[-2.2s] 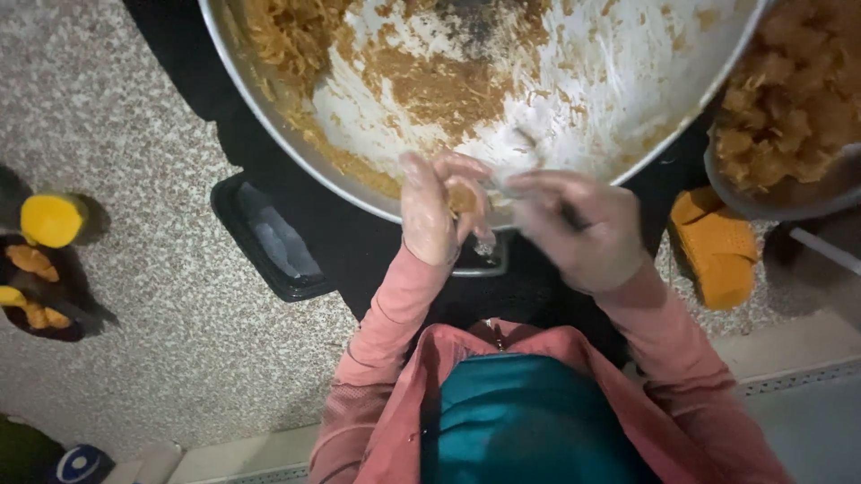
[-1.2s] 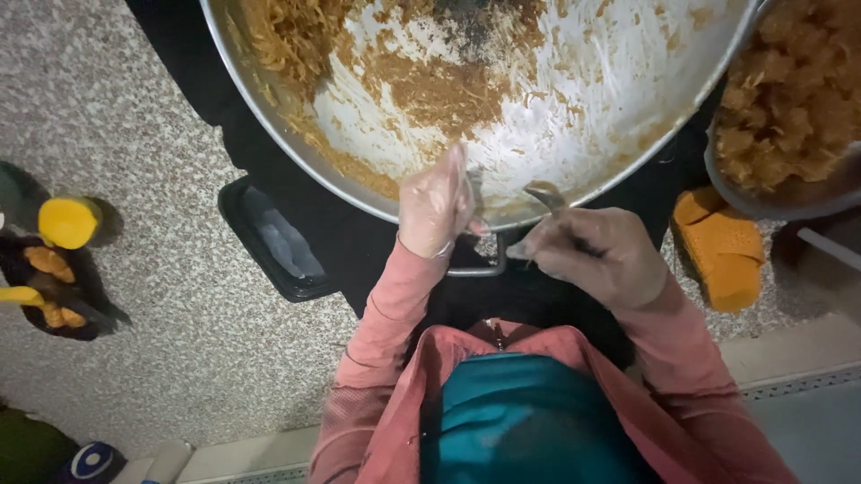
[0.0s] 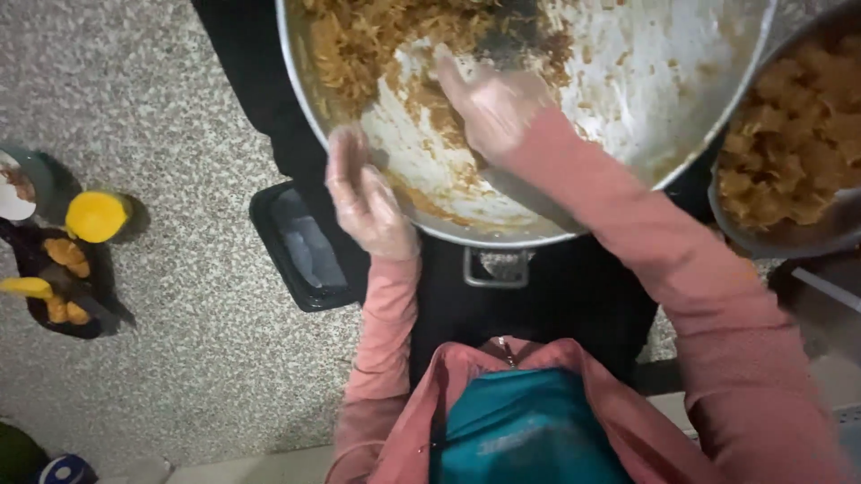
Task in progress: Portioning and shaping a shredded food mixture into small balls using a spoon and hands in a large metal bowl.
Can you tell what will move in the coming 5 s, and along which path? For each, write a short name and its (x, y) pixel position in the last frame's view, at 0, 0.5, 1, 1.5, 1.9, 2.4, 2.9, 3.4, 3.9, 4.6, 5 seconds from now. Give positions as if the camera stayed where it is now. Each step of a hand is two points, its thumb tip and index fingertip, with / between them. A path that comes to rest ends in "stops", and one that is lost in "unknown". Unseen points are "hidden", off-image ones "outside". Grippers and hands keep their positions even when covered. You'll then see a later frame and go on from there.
small metal spoon: (470, 135) (389, 78) (396, 55) (433, 141) (466, 217) (480, 227) (491, 230) (482, 229) (504, 235) (800, 223) (831, 209)
ball of shredded brown mixture: hidden hidden hidden hidden (448, 199) (467, 219) (481, 225) (474, 226) hidden hidden hidden
left hand: (363, 170)/(337, 139) (386, 177)/(363, 135) (390, 177)/(365, 138) (391, 187)/(364, 149) (458, 206)/(452, 162) (441, 208)/(464, 159) (484, 225)/(497, 200) (434, 192)/(481, 160) (507, 232)/(523, 213) (712, 164)/(710, 122) (626, 165)/(617, 103)
right hand: (480, 119)/(444, 55) (426, 97)/(385, 35) (420, 60)/(422, 58) (450, 132)/(444, 89) (476, 228)/(454, 228) (498, 242)/(484, 208) (509, 250)/(492, 232) (490, 268)/(475, 245) (518, 254)/(500, 221) (780, 257)/(796, 231) (797, 248)/(819, 215)

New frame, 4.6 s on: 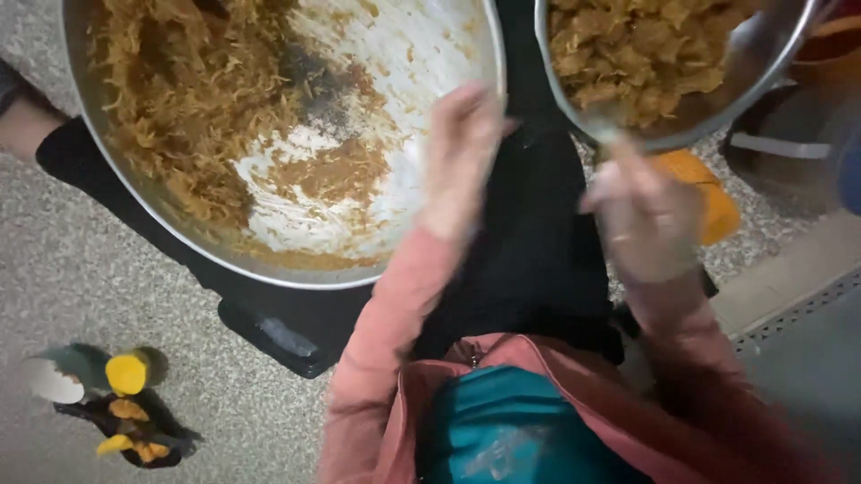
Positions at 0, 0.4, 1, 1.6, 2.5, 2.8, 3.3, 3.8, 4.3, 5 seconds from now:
small metal spoon: (608, 134) (639, 103) hidden hidden (227, 191) (305, 258) (343, 232) (373, 257) (369, 253) (391, 244)
ball of shredded brown mixture: hidden hidden hidden hidden hidden (293, 264) (306, 259) (325, 276) (341, 267) (363, 254)
left hand: (485, 128)/(480, 85) (393, 178)/(387, 115) (275, 258)/(217, 271) (283, 241)/(224, 257) (267, 265)/(216, 276) (303, 257)/(280, 234) (310, 267)/(293, 229) (336, 265)/(338, 237) (346, 255)/(353, 226) (384, 254)/(377, 223)
right hand: (612, 173)/(606, 145) (633, 153)/(631, 114) (281, 143)/(253, 120) (270, 169)/(226, 137) (255, 185)/(257, 201) (322, 270)/(326, 279) (389, 255)/(355, 231) (382, 276)/(371, 276) (388, 272)/(374, 267) (410, 258)/(388, 251)

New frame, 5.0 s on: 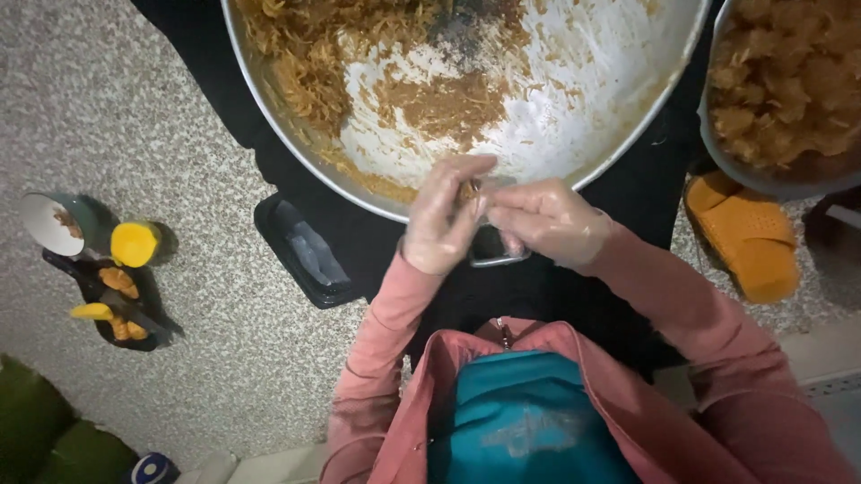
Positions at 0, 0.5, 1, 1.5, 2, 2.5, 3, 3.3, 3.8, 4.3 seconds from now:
small metal spoon: (482, 195) (823, 114) (526, 94) (351, 83) (354, 82) (428, 187) (432, 183) (455, 204) (464, 197) (458, 186)
ball of shredded brown mixture: hidden hidden hidden hidden hidden (413, 179) (415, 185) (422, 187) (434, 190) (445, 193)
left hand: (490, 199)/(494, 165) (719, 140)/(717, 58) (315, 169)/(274, 141) (325, 182)/(280, 141) (306, 180)/(276, 142) (419, 185)/(394, 144) (386, 179)/(419, 141) (434, 190)/(458, 165) (449, 185)/(461, 157) (406, 157)/(456, 126)
right hand: (497, 216)/(475, 201) (793, 165)/(791, 124) (455, 145)/(386, 95) (395, 139)/(360, 108) (408, 169)/(403, 158) (442, 203)/(425, 199) (468, 192)/(441, 171) (475, 223)/(448, 208) (475, 221)/(448, 208) (478, 225)/(455, 189)

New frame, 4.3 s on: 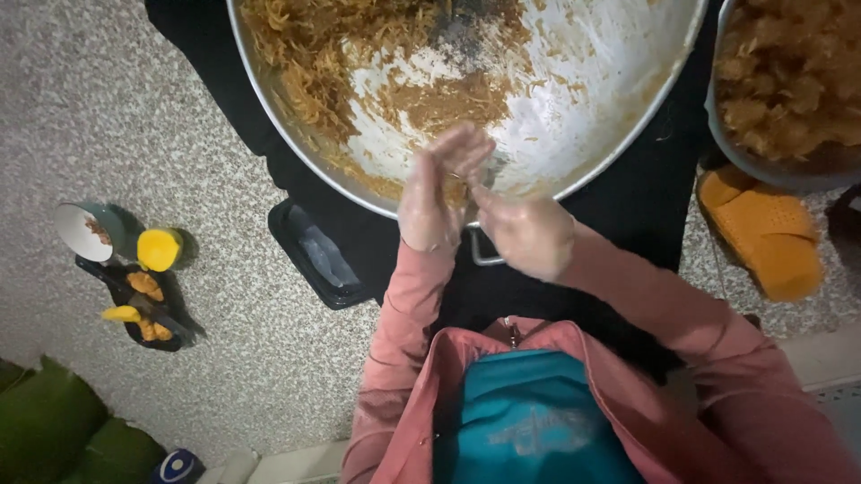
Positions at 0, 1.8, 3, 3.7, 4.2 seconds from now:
small metal spoon: (468, 186) (350, 124) (433, 191) (465, 207) (479, 202)
ball of shredded brown mixture: hidden hidden (419, 184) (440, 200) hidden
left hand: (414, 158)/(464, 126) (340, 189)/(289, 161) (416, 194)/(418, 155) (413, 190)/(457, 164) (469, 200)/(486, 167)
right hand: (490, 224)/(466, 188) (378, 148)/(359, 108) (446, 212)/(425, 194) (484, 230)/(462, 212) (499, 223)/(469, 205)

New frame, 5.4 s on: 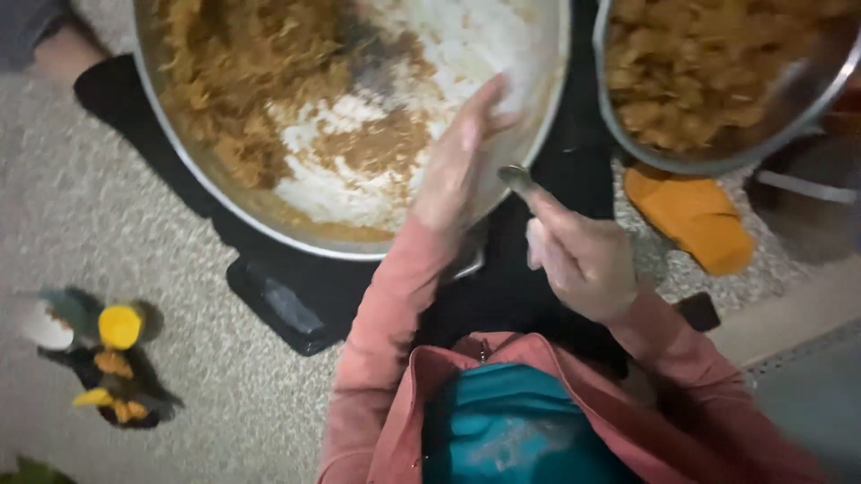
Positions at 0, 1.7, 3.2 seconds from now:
small metal spoon: (519, 184) (295, 147) (307, 217)
large metal bowl with handles: (352, 78) (352, 78) (391, 119)
left hand: (471, 126)/(500, 84) (271, 232)/(227, 212) (402, 279)/(419, 271)
right hand: (540, 229)/(521, 188) (337, 190)/(306, 163) (308, 206)/(320, 228)

